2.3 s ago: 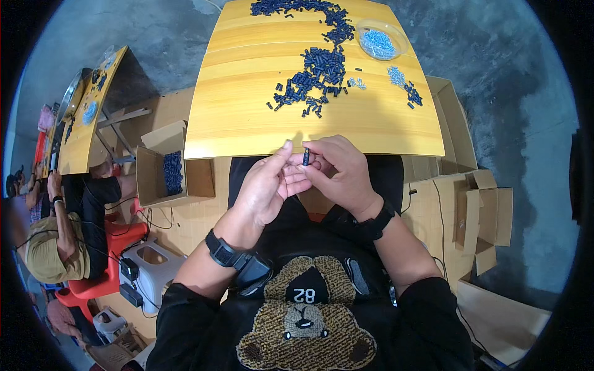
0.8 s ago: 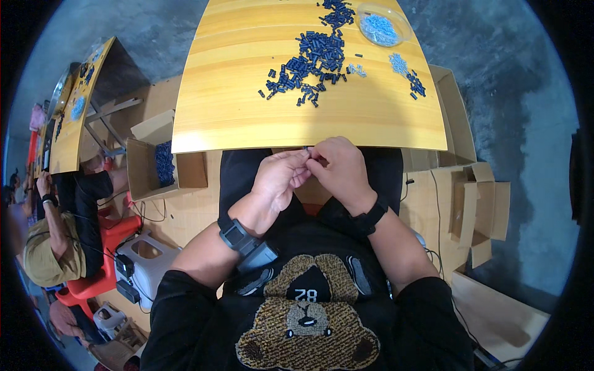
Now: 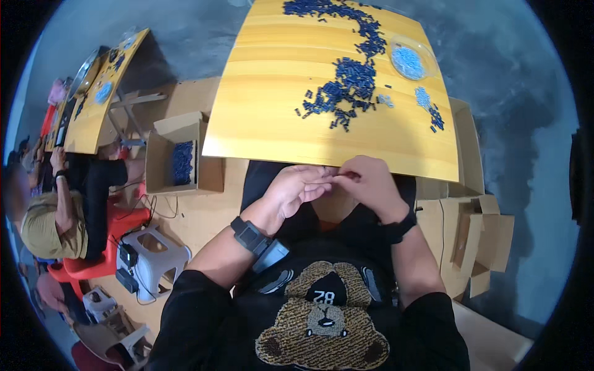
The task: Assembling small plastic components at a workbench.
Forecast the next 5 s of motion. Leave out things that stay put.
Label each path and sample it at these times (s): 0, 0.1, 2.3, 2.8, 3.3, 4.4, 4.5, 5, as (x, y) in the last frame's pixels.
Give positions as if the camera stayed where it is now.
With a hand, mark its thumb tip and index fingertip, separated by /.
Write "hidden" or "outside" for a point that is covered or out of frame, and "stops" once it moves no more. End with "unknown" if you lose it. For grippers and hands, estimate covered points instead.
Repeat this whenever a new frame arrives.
left hand: (318, 170)/(325, 172) (306, 171)/(313, 173) unknown
right hand: (337, 179)/(343, 176) (344, 175)/(350, 173) (342, 174)/(348, 174) (344, 174)/(349, 174) (344, 173)/(350, 173) (359, 109)/(362, 104) stops

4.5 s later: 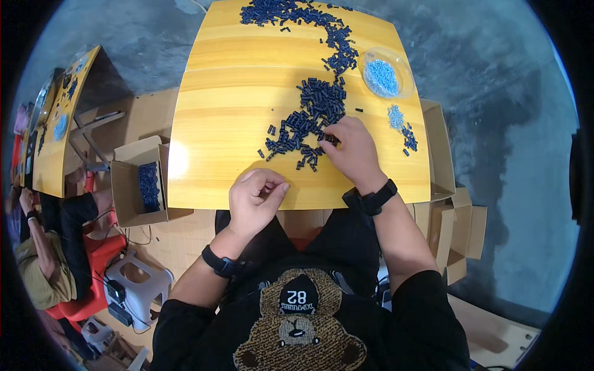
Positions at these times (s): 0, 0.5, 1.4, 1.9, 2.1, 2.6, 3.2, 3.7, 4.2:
dark blue plastic barrel: (327, 137) (325, 138) (305, 192) (297, 182) (289, 170) (277, 174) stops
right hand: (327, 141)/(330, 134) (323, 142)/(330, 133) (311, 201)/(313, 190) (320, 193)/(324, 180) (337, 185)/(342, 175) (334, 181)/(334, 176) (369, 142)/(371, 140) (370, 132)/(371, 132) (375, 145)/(376, 147)

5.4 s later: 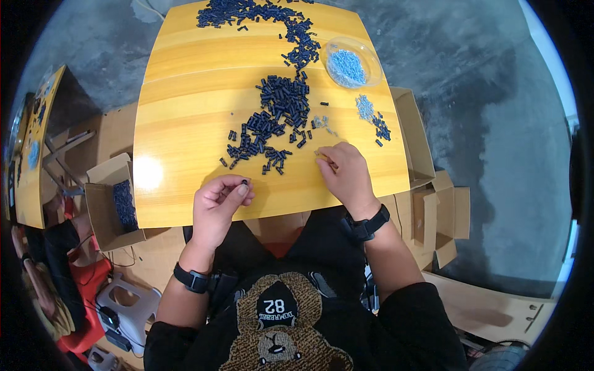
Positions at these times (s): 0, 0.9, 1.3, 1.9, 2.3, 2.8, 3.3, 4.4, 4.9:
dark blue plastic barrel: (245, 183) (251, 182) (288, 211) (302, 223) (304, 222) (304, 220) (299, 221) hidden hidden
tiny gray insert: (317, 153) (304, 186) (295, 206) (305, 219) (308, 219) (306, 220) (300, 217) hidden hidden
left hand: (242, 189)/(246, 182) (247, 189)/(251, 182) (285, 220)/(287, 210) (301, 232)/(302, 222) (303, 232)/(303, 223) (303, 230)/(303, 221) (302, 229)/(304, 222) (292, 224)/(296, 221) (288, 224)/(292, 221)
right hand: (325, 158)/(325, 153) (322, 167)/(322, 163) (304, 205)/(298, 198) (312, 220)/(309, 216) (315, 222)/(312, 217) (310, 220)/(311, 217) (308, 224)/(307, 218) (300, 234)/(297, 220) (297, 233)/(297, 222)

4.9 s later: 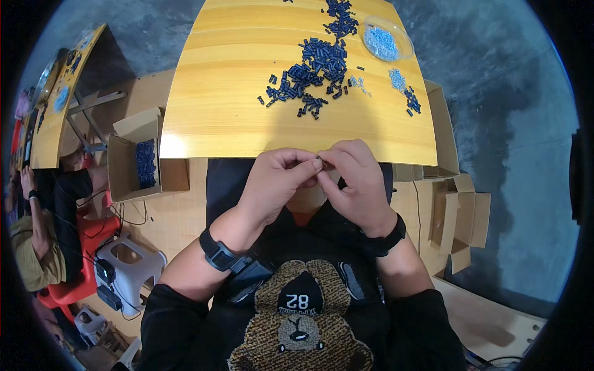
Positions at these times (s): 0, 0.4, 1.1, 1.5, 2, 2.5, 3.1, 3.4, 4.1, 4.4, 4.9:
dark blue plastic barrel: hidden (301, 144) (297, 142) (299, 144) (299, 144) (313, 159) (318, 166) (319, 168) (319, 168) (323, 169) (325, 171)
small dark plastic cap: hidden hidden (324, 104) (335, 114) (343, 118) (323, 153) (324, 161) (322, 162) (322, 163) (326, 164) (331, 167)
left hand: (319, 161)/(322, 161) (298, 145)/(301, 147) (293, 141)/(296, 145) (292, 142)/(296, 146) (296, 146)/(299, 146) (310, 163)/(313, 158) (315, 171)/(319, 167) (315, 174)/(320, 170) (315, 173)/(320, 169) (317, 174)/(322, 166) (320, 176)/(326, 169)
right hand: (326, 172)/(328, 157) (340, 138)/(339, 129) (330, 103)/(330, 103) (341, 117)/(344, 117) (345, 125)/(344, 114) (332, 150)/(325, 142) (335, 158)/(329, 149) (332, 160)/(325, 152) (331, 159)/(325, 153) (334, 161)/(327, 154) (338, 166)/(335, 160)

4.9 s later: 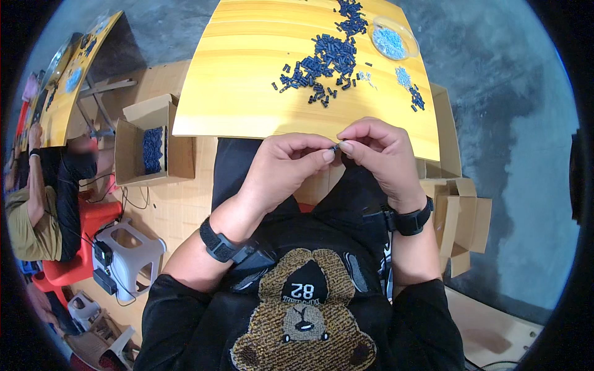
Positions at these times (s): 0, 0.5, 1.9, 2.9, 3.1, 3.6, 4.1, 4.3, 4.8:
dark blue plastic barrel: (333, 149) (330, 150) (320, 142) (326, 151) (327, 151) (324, 156) (326, 160) (321, 154) hidden
small dark plastic cap: (339, 145) (336, 147) (322, 138) hidden hidden (324, 149) hidden hidden hidden
left hand: (328, 153)/(334, 148) (330, 155)/(335, 147) (316, 144)/(321, 146) (319, 145)/(330, 150) (318, 146)/(329, 149) (316, 143)/(325, 147) (319, 155)/(324, 158) (316, 154)/(321, 156) (310, 152)/(316, 154)
right hand: (346, 144)/(343, 139) (345, 149)/(344, 144) (326, 153)/(322, 138) (324, 162)/(321, 137) (325, 162)/(321, 137) (325, 166)/(325, 141) (326, 170)/(327, 151) (324, 166)/(325, 148) (324, 161)/(330, 156)

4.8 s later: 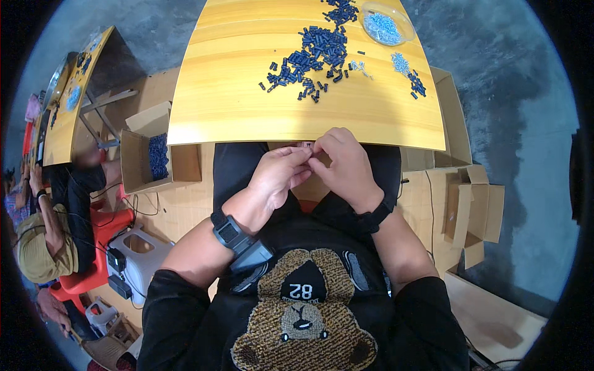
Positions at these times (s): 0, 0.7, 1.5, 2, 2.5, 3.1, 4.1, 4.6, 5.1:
dark blue plastic barrel: hidden hidden hidden hidden hidden (336, 77) (336, 78) (333, 80) (318, 104)
left hand: (305, 150)/(312, 151) (307, 145)/(313, 147) (309, 144)/(313, 146) (298, 149)/(304, 151) (130, 168)/(138, 166) (200, 85)/(204, 78) (273, 101)/(277, 95) (274, 102)/(279, 96) (300, 107)/(304, 106)
right hand: (318, 159)/(324, 154) (315, 157)/(322, 155) (316, 155)/(321, 151) (319, 159)/(324, 152) (322, 147)/(323, 145) (320, 149)/(322, 148) (347, 78)/(348, 78) (343, 86)/(344, 82) (332, 114)/(334, 106)

